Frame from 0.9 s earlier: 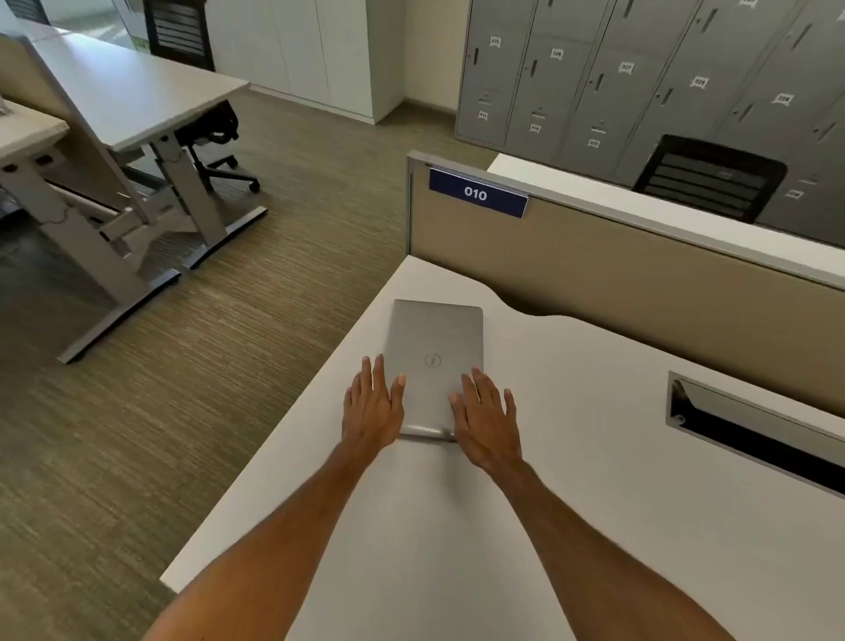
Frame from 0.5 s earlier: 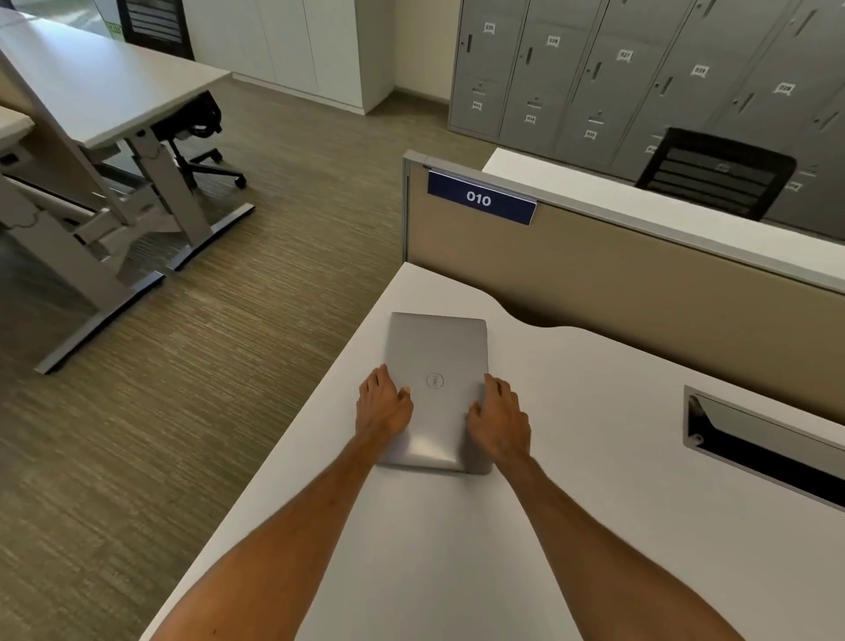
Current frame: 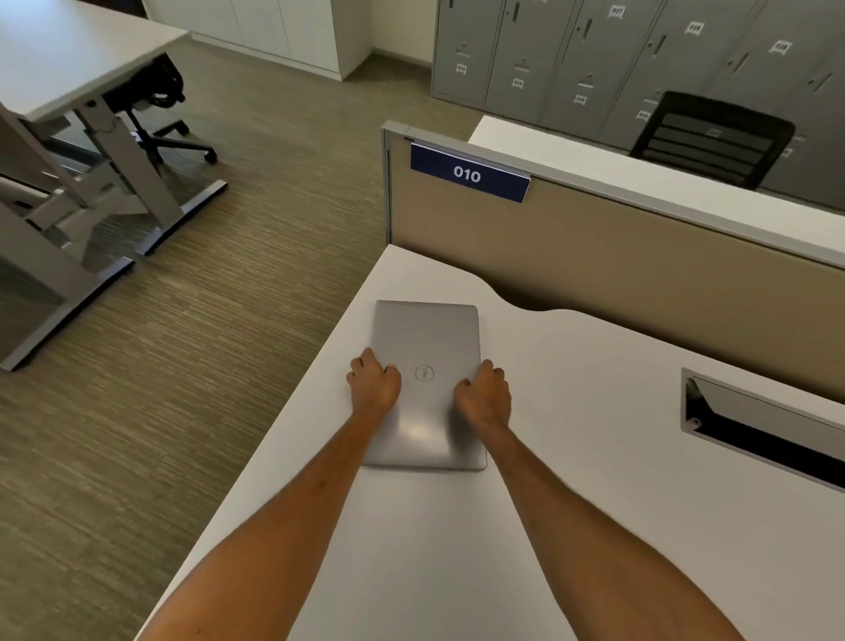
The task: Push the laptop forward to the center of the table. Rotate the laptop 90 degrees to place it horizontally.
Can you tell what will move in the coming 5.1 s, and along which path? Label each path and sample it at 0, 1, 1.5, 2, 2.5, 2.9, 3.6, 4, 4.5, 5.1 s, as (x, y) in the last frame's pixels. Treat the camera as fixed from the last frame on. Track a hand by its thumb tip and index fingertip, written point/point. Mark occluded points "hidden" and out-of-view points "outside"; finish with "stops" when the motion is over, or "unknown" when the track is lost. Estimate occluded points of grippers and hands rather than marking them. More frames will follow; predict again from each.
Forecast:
silver Dell laptop: (424, 375) (442, 401) (507, 461) (624, 558) outside outside outside outside outside outside
left hand: (389, 369)/(371, 355) (398, 393)/(402, 388) (466, 449)/(453, 437) (586, 546)/(563, 524) (704, 631)/(668, 600) outside/(718, 632) outside outside outside/(715, 630) (796, 616)/(772, 559)
right hand: (467, 383)/(481, 372) (501, 415)/(502, 402) (575, 478)/(573, 460) (706, 591)/(697, 562) outside outside outside outside outside outside

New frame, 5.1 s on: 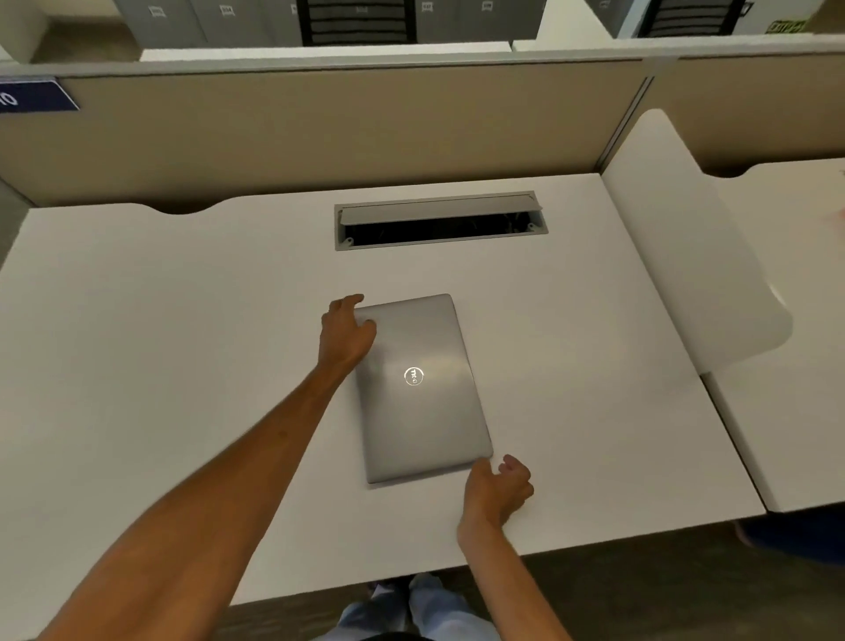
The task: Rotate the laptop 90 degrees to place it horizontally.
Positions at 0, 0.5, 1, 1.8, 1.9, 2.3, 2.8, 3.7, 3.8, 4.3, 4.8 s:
silver Dell laptop: (415, 378) (415, 377) (414, 377) (400, 387) (399, 387) (395, 389) (402, 395) (408, 398) stops
left hand: (368, 324)/(360, 299) (397, 318)/(401, 300) (402, 316)/(408, 302) (344, 333)/(353, 319) (339, 341)/(347, 331) (319, 364)/(328, 366) (320, 392)/(327, 405) (320, 399)/(330, 402) (320, 397)/(330, 403) (324, 399)/(333, 403) (325, 414)/(321, 393)
right hand: (477, 466)/(498, 460) (433, 461)/(438, 460) (436, 463)/(454, 469) (470, 449)/(460, 448) (478, 438)/(470, 438) (483, 407)/(482, 410) (486, 382)/(487, 380) (492, 380)/(488, 378) stops

